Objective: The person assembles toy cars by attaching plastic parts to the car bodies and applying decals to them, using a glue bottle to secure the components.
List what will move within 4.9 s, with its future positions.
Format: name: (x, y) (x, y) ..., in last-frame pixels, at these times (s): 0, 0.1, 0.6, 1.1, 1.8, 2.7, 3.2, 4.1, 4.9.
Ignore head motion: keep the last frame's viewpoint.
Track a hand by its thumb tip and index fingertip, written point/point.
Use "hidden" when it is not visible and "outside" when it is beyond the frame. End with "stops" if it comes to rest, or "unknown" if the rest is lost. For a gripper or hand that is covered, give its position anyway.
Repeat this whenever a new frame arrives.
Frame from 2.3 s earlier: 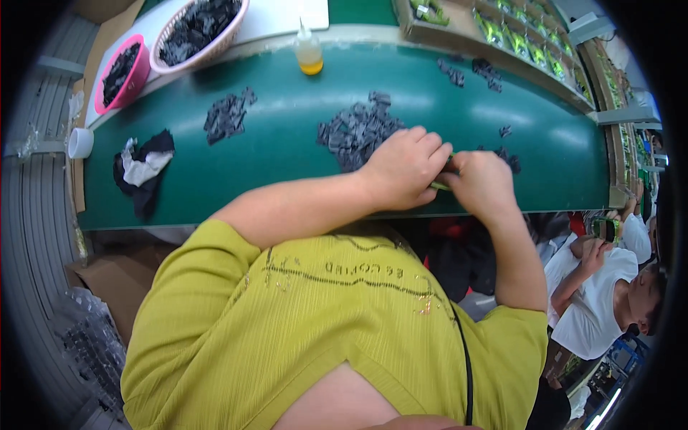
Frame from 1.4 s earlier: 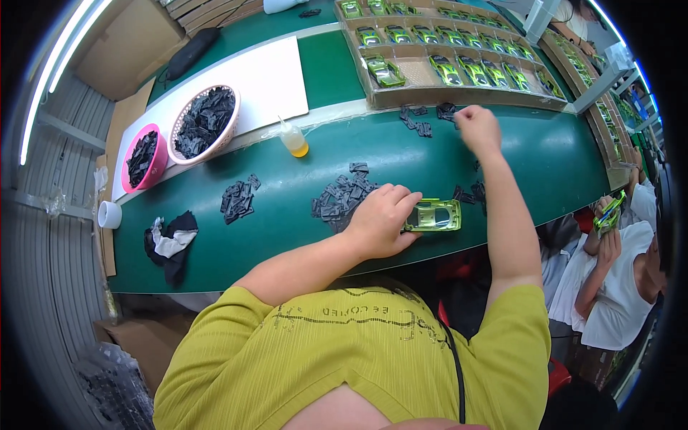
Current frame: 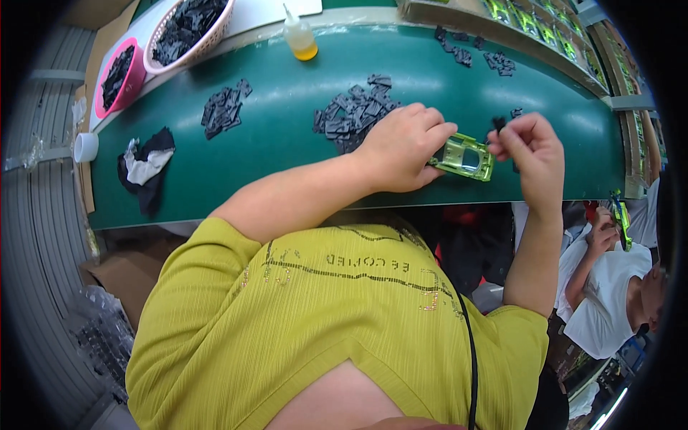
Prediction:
green toy car body: (460, 157) (457, 157) (453, 159) (456, 161) (457, 163) (452, 162) (452, 159) (443, 152) (453, 156)
small black plastic part: (499, 125) (474, 161) (458, 157) (452, 161) hidden hidden hidden hidden hidden
left hand: (436, 168)/(454, 129) (438, 169)/(456, 131) (437, 168)/(458, 134) (437, 168)/(460, 137) (439, 169)/(455, 147) (438, 176)/(441, 169) (433, 172)/(437, 164) (426, 169)/(430, 162) (445, 180)/(436, 151)
right hand: (502, 131)/(503, 127) (481, 162)/(483, 157) (467, 164)/(465, 156) (465, 169)/(460, 162) (468, 173)/(456, 169) (458, 180)/(456, 151) (456, 180)/(460, 180) (446, 179)/(445, 173) (462, 171)/(468, 163)

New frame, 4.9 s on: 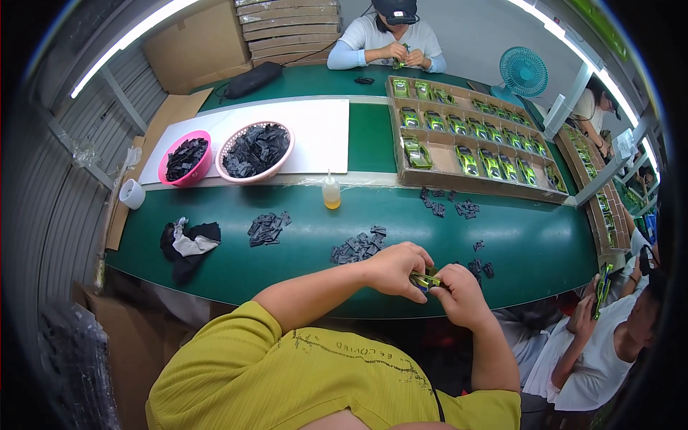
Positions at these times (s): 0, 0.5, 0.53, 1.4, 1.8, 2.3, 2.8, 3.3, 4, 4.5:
green toy car body: (426, 282) (432, 258) (434, 256) (438, 302) (435, 293) (437, 299) (436, 300) (434, 301) (427, 248) (419, 246)
left hand: (419, 299)/(413, 279) (426, 247)/(427, 235) (426, 245)/(427, 234) (436, 261)/(439, 264) (433, 254)/(438, 257) (436, 259)/(440, 260) (438, 266)/(440, 267) (438, 264)/(440, 270) (419, 226)/(417, 228) (410, 217)/(399, 221)
right hand: (432, 292)/(436, 285) (445, 254)/(438, 253) (445, 251)/(438, 248) (442, 274)/(444, 269) (449, 272)/(451, 264) (453, 275)/(454, 268) (445, 276)/(445, 272) (444, 279)/(444, 276) (429, 270)/(430, 260) (412, 269)/(417, 261)

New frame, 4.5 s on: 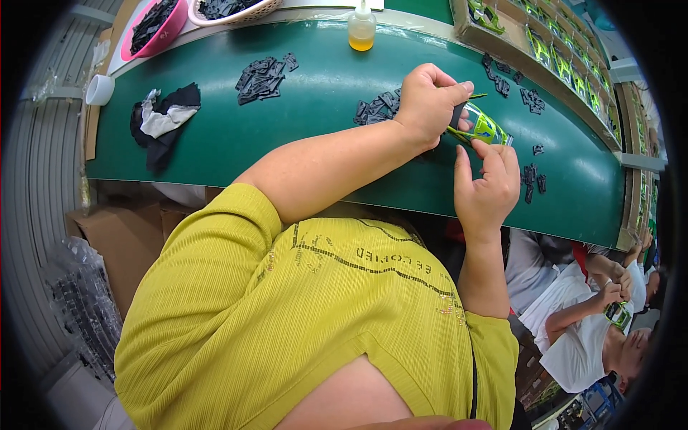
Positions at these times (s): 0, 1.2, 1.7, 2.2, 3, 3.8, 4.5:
green toy car body: (477, 125) (476, 106) (488, 110) (500, 127) (497, 126) (490, 127) (480, 144)
left hand: (472, 84)/(454, 84) (472, 75)/(445, 81) (474, 74)/(449, 82) (483, 87)/(464, 99) (480, 86)/(463, 97) (464, 76)/(467, 95) (469, 93)/(462, 116)
right hand: (463, 153)/(473, 145) (464, 140)/(474, 126) (466, 145)/(480, 130) (491, 151)/(479, 145) (482, 153)/(472, 146) (466, 155)/(473, 150) (465, 155)/(479, 116)

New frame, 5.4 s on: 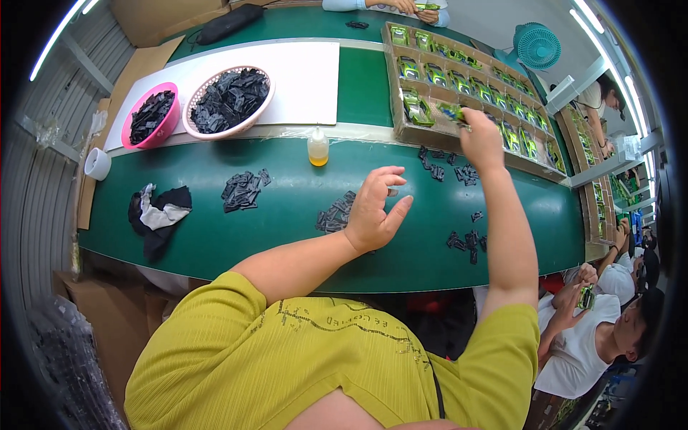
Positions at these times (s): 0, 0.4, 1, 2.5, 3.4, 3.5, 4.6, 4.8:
green toy car body: hidden hidden (475, 118) (441, 252) (426, 252) (422, 246) stops
small black plastic part: hidden hidden hidden hidden hidden hidden (486, 257) (444, 244)
left hand: (407, 200)/(401, 178) (407, 211)/(406, 193) (412, 221)/(411, 213) (404, 246)/(412, 205) (403, 257)/(422, 241) (400, 252)/(418, 242) (400, 254)/(424, 226) (401, 254)/(424, 224)
right hand: (461, 127)/(463, 111) (447, 125)/(450, 112) (473, 128)/(485, 128) (458, 263)/(456, 253) (448, 248)/(439, 242) (442, 243)/(432, 240) (477, 262)/(482, 255) (449, 254)/(453, 240)

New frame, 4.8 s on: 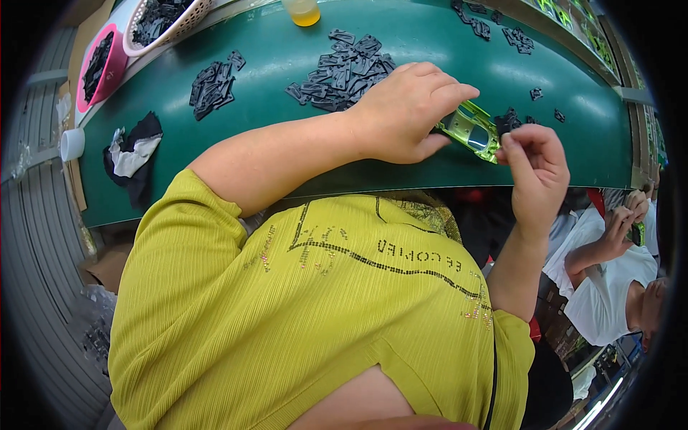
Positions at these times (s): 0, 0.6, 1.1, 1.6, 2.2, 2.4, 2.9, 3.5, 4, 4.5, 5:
green toy car body: (469, 129) (468, 127) (467, 127) (463, 122) (465, 117) (458, 120) (461, 119) (461, 117) (471, 108) (471, 113) (466, 110)
small black plastic part: (503, 127) (488, 120) (473, 114) (467, 107) (466, 102) hidden hidden hidden hidden hidden hidden
small black plastic part: hidden hidden hidden hidden hidden hidden hidden hidden hidden (477, 96) (464, 108)
left hand: (445, 135)/(476, 94) (453, 128)/(468, 98) (449, 108)/(460, 94) (451, 103)/(456, 93) (453, 104)/(455, 93) (448, 102)/(450, 94) (446, 98)/(445, 93) (443, 106)/(438, 96) (452, 126)/(459, 84) (439, 110)/(471, 80) (443, 109)/(477, 83)
right hand: (510, 141)/(514, 122) (486, 139)/(492, 118) (482, 125)/(482, 116) (478, 119)/(480, 111) (476, 111)/(480, 110) (471, 110)/(476, 112) (473, 106)/(476, 101) (467, 108)/(473, 105) (497, 21)/(506, 25) (490, 97)/(486, 87) (470, 119)/(468, 114)

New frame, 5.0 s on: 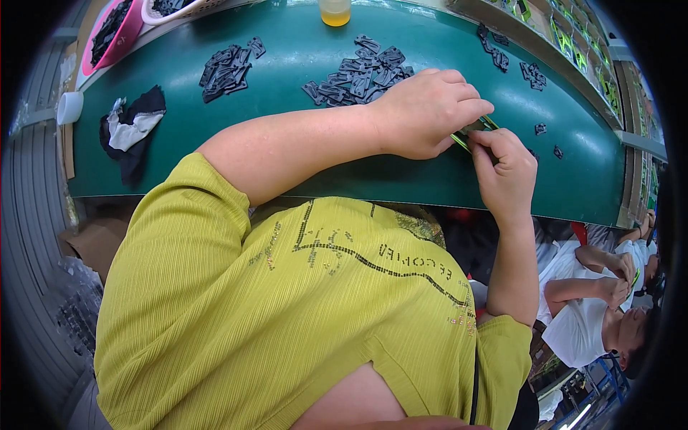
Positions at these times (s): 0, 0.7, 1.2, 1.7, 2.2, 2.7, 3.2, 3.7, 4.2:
green toy car body: (473, 133) (470, 130) (473, 137) (469, 135) (474, 133) (486, 143) (489, 153) (479, 193) (476, 179)
left hand: (451, 129)/(488, 110) (448, 132)/(476, 115) (452, 141)/(458, 134) (444, 147)/(451, 140) (445, 145)/(449, 140) (457, 159)/(461, 141) (476, 165)/(484, 140) (494, 138)/(497, 135) (480, 123)/(483, 136)
right hand: (476, 143)/(474, 137) (478, 142)/(469, 136) (467, 150)/(476, 130) (460, 152)/(464, 150) (469, 158)/(471, 153) (478, 159)/(484, 155) (492, 153)/(498, 135) (496, 159)/(501, 149) (499, 149)/(497, 137)

